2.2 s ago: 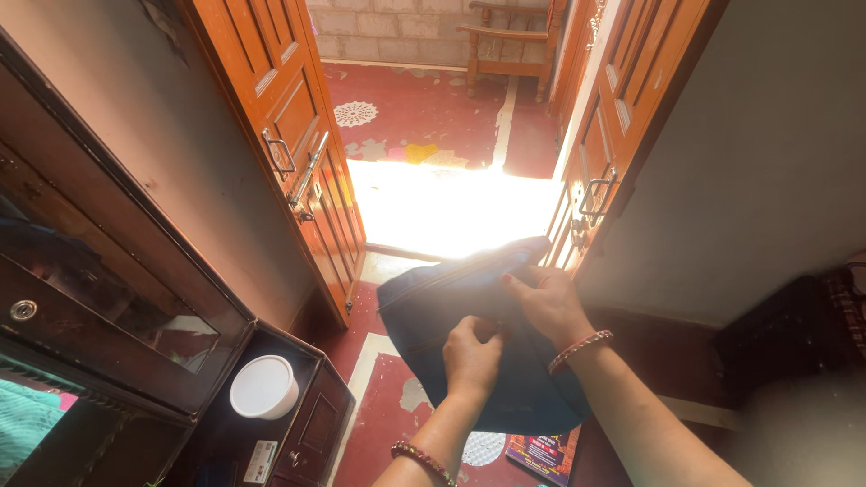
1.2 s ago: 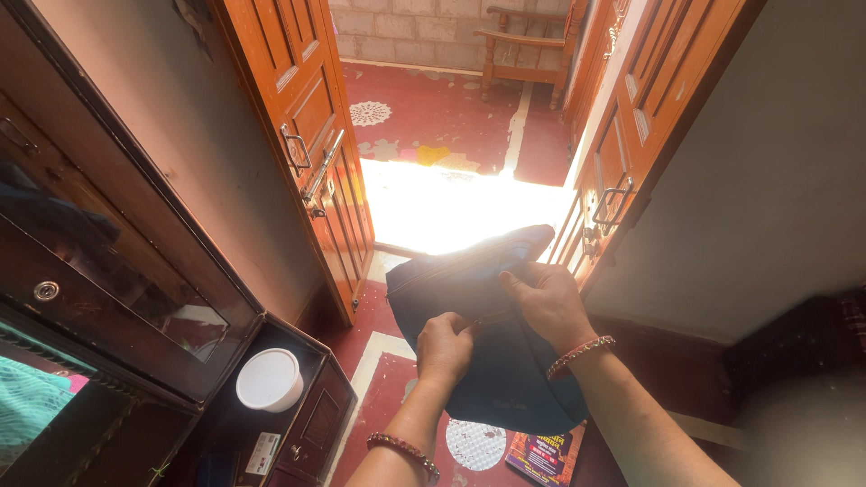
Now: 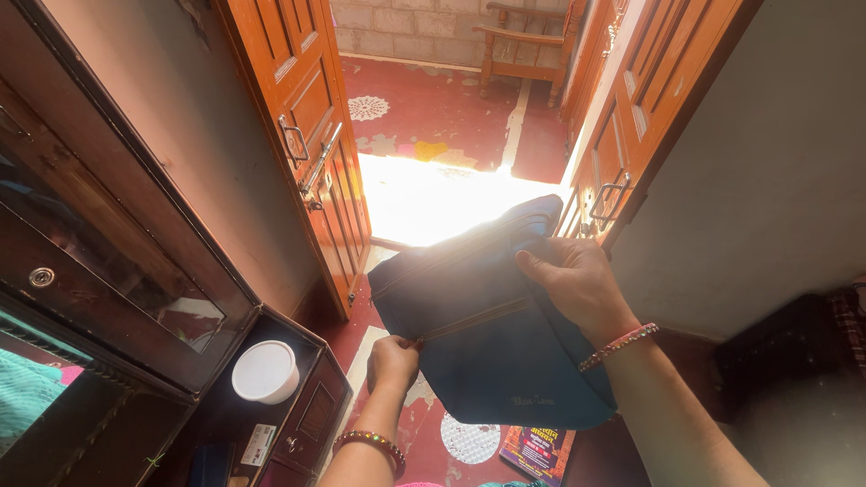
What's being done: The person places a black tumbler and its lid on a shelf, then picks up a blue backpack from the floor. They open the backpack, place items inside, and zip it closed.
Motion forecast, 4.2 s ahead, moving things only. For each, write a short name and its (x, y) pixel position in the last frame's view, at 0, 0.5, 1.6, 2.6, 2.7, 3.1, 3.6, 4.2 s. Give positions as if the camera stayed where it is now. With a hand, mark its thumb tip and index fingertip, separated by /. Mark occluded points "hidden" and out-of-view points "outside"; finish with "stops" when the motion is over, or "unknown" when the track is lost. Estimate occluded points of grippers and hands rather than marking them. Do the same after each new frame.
blue zippered fabric bag: (487, 321) (502, 320) (519, 306) (485, 332) (489, 331) (503, 356) (464, 403) (469, 395)
left hand: (420, 341)/(413, 348) (418, 349)/(412, 354) (388, 326)/(386, 325) (352, 292)/(374, 287) (346, 282)/(383, 282) (407, 303)/(436, 295) (447, 360)/(486, 333) (434, 378)/(476, 347)
right hand: (520, 254)/(512, 254) (543, 250)/(532, 244) (593, 232)/(576, 229) (599, 267)/(605, 282) (604, 266)/(611, 279) (607, 277)/(617, 289) (477, 302)/(467, 322) (514, 261)/(481, 286)

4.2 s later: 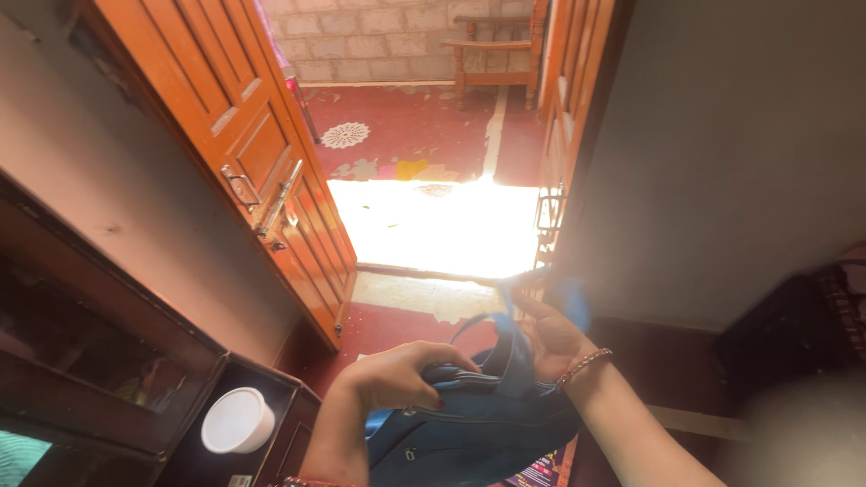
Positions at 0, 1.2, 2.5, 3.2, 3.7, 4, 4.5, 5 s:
blue zippered fabric bag: (474, 422) (690, 386) hidden hidden hidden hidden hidden hidden
left hand: (435, 407)/(477, 372) (836, 315)/outside unknown
right hand: (510, 282)/(479, 310) (849, 197)/(826, 191) unknown

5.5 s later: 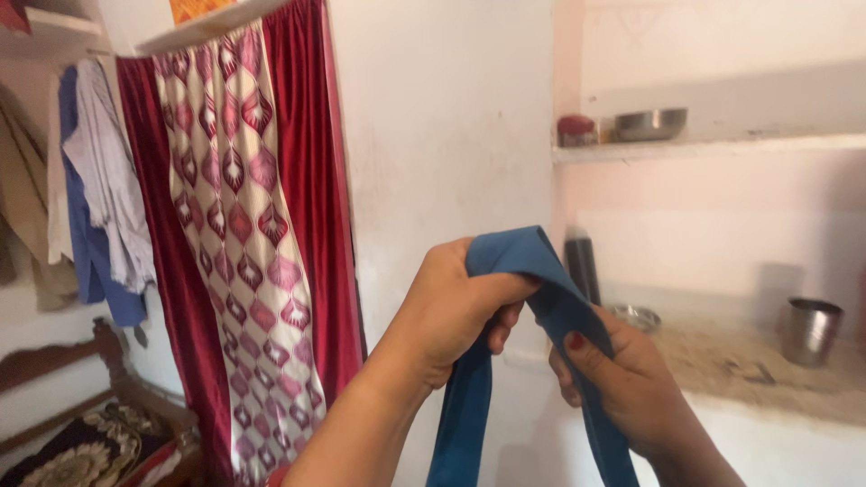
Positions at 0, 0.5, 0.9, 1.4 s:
blue zippered fabric bag: (463, 419) (476, 312) (509, 271) (595, 260)
left hand: (534, 275)/(530, 288) (522, 189)/(521, 200) (575, 76)/(569, 99) outside
right hand: (574, 331)/(549, 332) (569, 218)/(550, 227) (624, 99)/(616, 108) outside

